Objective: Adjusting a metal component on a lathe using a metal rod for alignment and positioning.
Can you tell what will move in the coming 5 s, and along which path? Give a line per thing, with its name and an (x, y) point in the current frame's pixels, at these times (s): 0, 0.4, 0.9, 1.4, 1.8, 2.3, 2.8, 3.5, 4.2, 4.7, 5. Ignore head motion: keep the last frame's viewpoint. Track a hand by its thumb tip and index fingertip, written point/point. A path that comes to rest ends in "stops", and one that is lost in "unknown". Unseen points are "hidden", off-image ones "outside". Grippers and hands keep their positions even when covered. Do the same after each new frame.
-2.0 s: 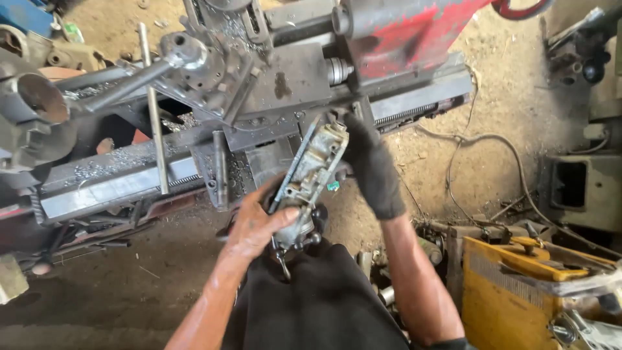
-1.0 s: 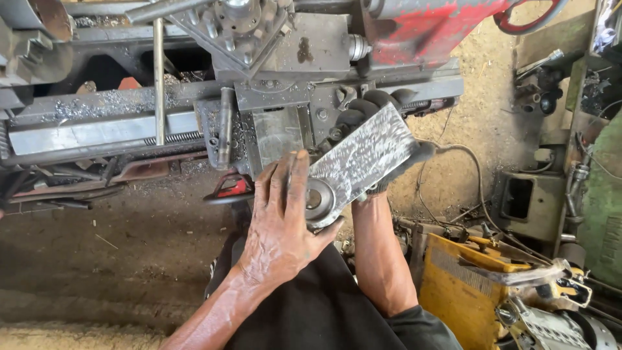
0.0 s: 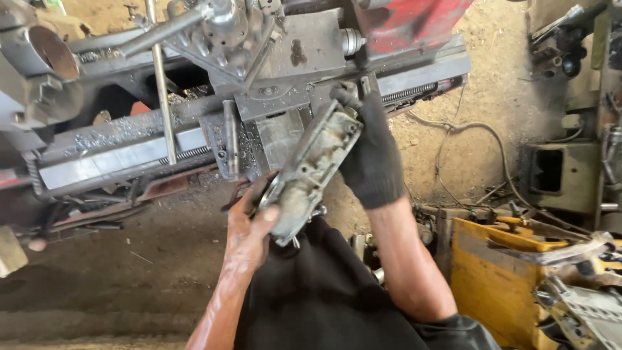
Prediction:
cast metal housing: (313, 167) (306, 169) (319, 179) (308, 145) (323, 123) (315, 137) (322, 157) (322, 161) (323, 154) (342, 140) (346, 154)
left hand: (279, 210)/(276, 175) (249, 186)/(290, 190) (287, 229)/(286, 181) (300, 202)/(291, 161) (280, 196)/(275, 148) (269, 238)/(255, 158) (271, 253)/(270, 168) (279, 246)/(270, 177) (281, 223)/(272, 166) (299, 236)/(282, 166) (292, 257)/(280, 185)
right hand: (371, 95)/(337, 96) (352, 88)/(334, 81) (341, 100)/(323, 102) (358, 178)/(351, 157) (356, 164)/(365, 122) (385, 184)/(368, 112) (397, 206)/(376, 132) (382, 192)/(350, 151) (371, 181)/(346, 148) (362, 177)/(376, 164) (353, 180)/(375, 173)

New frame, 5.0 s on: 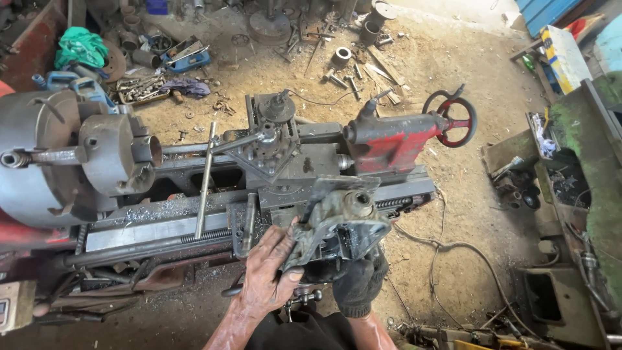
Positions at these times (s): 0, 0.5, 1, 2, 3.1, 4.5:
cast metal housing: (338, 226) (321, 212) (334, 229) (339, 230) (337, 229) (319, 242)
left hand: (299, 275)/(296, 228) (290, 246)/(296, 224) (304, 253)/(305, 229) (310, 249)/(311, 224) (308, 251)/(308, 228) (307, 289)/(300, 275)
right hand: (344, 256)/(361, 253) (354, 233)/(345, 247) (367, 244)/(370, 219) (379, 214)/(374, 199) (367, 220)/(357, 207) (328, 250)/(324, 232)

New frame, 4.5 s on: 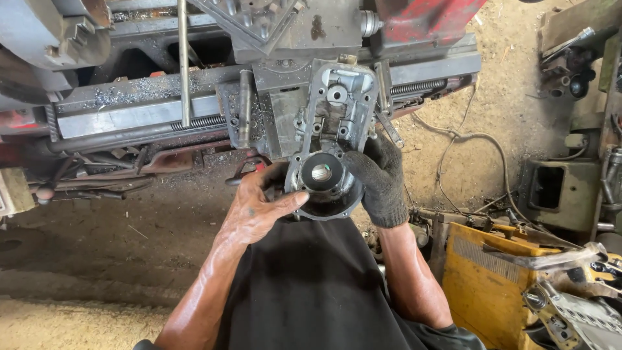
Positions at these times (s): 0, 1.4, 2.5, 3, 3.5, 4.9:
cast metal housing: (332, 138) (312, 127) (296, 148) (266, 202) (255, 205) (325, 114)
left hand: (315, 195)/(307, 177) (288, 186)/(274, 163) (236, 191)/(243, 160) (220, 186)/(230, 178) (248, 172)/(234, 156) (292, 167)/(267, 126)
right hand: (344, 150)/(340, 125) (304, 149)/(317, 126) (359, 136)/(343, 108) (312, 180)/(295, 167) (279, 219)/(277, 207) (324, 155)/(326, 134)

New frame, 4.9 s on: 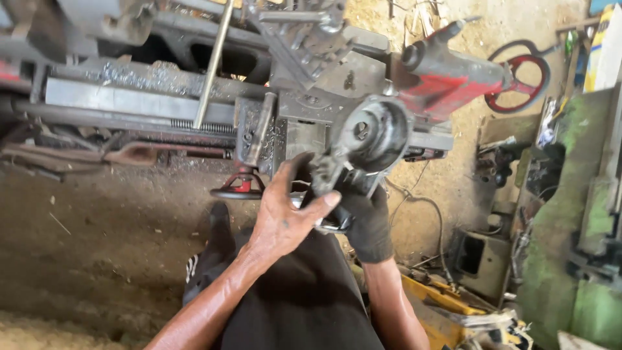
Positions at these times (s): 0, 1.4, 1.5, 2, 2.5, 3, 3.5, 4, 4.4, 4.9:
cast metal housing: (360, 157) (319, 202) (319, 203) (328, 206) (332, 203) (369, 262) (361, 262) (343, 193) (345, 191) (316, 151)
left hand: (337, 199)/(312, 155) (308, 155)/(308, 156) (311, 157)/(311, 158) (323, 165)/(322, 162) (333, 186)/(331, 170) (338, 296)/(365, 265) (335, 323)/(350, 259) (359, 193)/(340, 170) (354, 221)/(308, 167) (313, 186)/(296, 140)
right hand: (342, 191)/(344, 173) (317, 210)/(309, 197) (332, 205)/(316, 197) (365, 187)/(345, 170) (354, 197)/(340, 185) (404, 302)/(400, 254) (393, 299)/(391, 249) (360, 173)/(341, 179) (364, 162)/(350, 164) (356, 153)/(347, 150)

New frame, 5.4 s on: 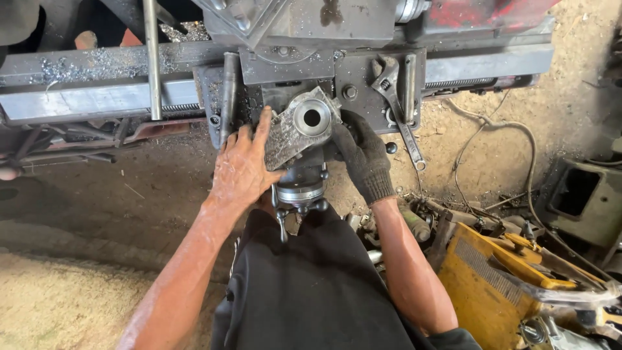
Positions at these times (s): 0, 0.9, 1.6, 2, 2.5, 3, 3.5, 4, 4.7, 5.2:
cast metal housing: (296, 128) (282, 127) (273, 133) (307, 130) (304, 132) (299, 131) stops
thick steel rod: (229, 97) (229, 97) (229, 97) (229, 97) (229, 97) (229, 97) (227, 94) (210, 117) (247, 92) (257, 107)
slim steel punch: (409, 88) (409, 88) (409, 88) (409, 88) (409, 88) (409, 88) (421, 77) (316, 92) (300, 76) (308, 102)
left hand: (285, 173)/(266, 106) (245, 167)/(259, 101) (270, 170)/(248, 151) (324, 180)/(274, 145) (331, 179)/(289, 157) (244, 126)/(225, 112) (232, 130)/(211, 123) (220, 146)/(215, 151) (235, 146)/(216, 95) (253, 150)/(235, 110)
right hand: (331, 118)/(336, 106) (317, 136)/(325, 129) (326, 148)/(325, 140) (314, 140)/(321, 133) (323, 117)/(324, 105) (364, 106)/(367, 96) (415, 69)/(421, 74) (298, 91)/(309, 86) (288, 92)/(295, 86) (312, 120)/(307, 90)

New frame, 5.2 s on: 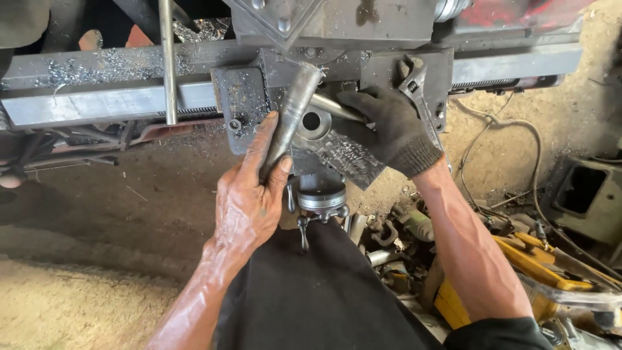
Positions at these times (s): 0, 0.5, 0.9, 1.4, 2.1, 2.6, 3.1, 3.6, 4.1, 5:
thick steel rod: (293, 117) (323, 109) (334, 94) (316, 106) (233, 186) (283, 143) (457, 89) (242, 154) (230, 198) (279, 150)
slim steel punch: (335, 108) (315, 106) (316, 104) (325, 98) (358, 115) (335, 101) (333, 107) (400, 85) (323, 133) (352, 113)
left hand: (287, 162)/(269, 120) (315, 148)/(306, 112) (324, 143)/(317, 105) (305, 148)/(292, 112) (251, 217)/(241, 221) (284, 199)/(257, 151) (352, 181)/(344, 145) (244, 207)/(218, 164) (239, 234)/(220, 198) (277, 205)/(261, 162)
right hand: (340, 127)/(336, 96) (336, 115)/(331, 100) (339, 114)/(336, 103) (338, 115)/(340, 101) (365, 107)/(364, 95) (322, 103)/(329, 91) (302, 160)/(308, 171) (372, 88)/(366, 98) (312, 133)/(316, 126) (341, 116)/(344, 112)

